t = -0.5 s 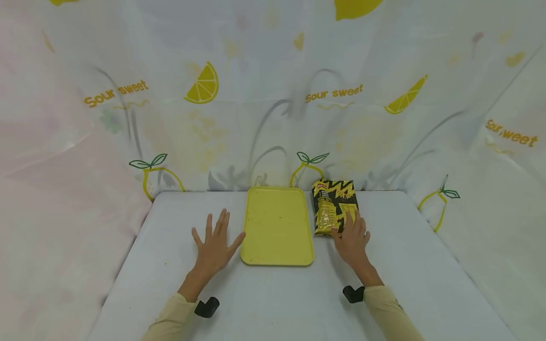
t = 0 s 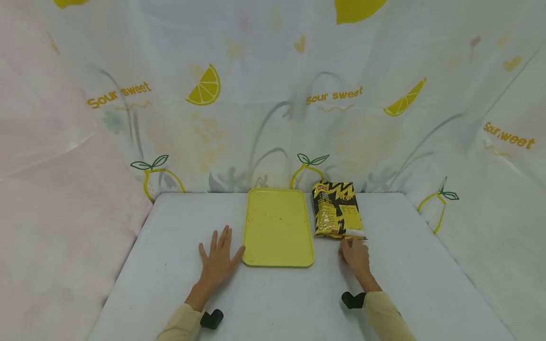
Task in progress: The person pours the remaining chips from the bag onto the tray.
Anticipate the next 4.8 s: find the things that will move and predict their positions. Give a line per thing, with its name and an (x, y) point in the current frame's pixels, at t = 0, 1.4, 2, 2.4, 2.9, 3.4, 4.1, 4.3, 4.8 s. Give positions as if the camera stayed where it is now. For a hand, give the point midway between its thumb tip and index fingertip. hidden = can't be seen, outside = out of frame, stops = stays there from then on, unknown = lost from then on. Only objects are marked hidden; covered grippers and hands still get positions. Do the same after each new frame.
yellow and black chip bag: (338, 209) (313, 234) (309, 232) (313, 225) (329, 209) (325, 201) (320, 200) (321, 196) (317, 202)
right hand: (337, 244) (342, 243) (333, 236) (338, 231) (348, 223) (349, 216) (344, 208) (343, 207) (341, 212)

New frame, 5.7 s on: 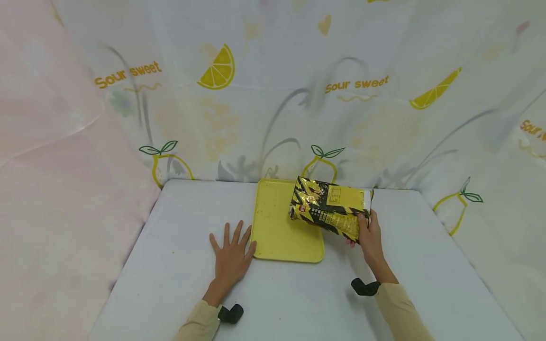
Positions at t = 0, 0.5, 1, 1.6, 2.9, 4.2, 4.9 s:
yellow and black chip bag: (329, 207) (327, 211) (330, 211) (335, 209) (335, 216) (336, 215) (339, 214)

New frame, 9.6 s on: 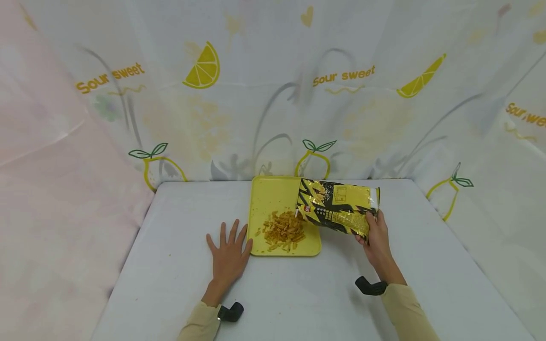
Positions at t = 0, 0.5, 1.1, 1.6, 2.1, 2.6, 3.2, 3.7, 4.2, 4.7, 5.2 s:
yellow and black chip bag: (338, 206) (339, 202) (337, 202) (339, 200) (343, 198) (335, 200) (327, 202) (338, 194) (341, 193) (329, 201) (343, 190)

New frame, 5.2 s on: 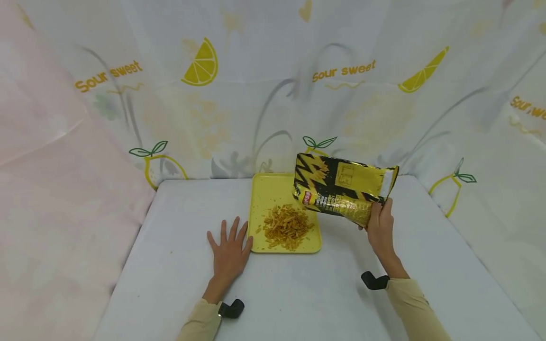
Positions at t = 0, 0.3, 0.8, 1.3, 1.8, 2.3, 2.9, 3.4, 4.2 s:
yellow and black chip bag: (344, 188) (340, 189) (333, 194) (329, 196) (330, 193) (337, 187) (340, 184) stops

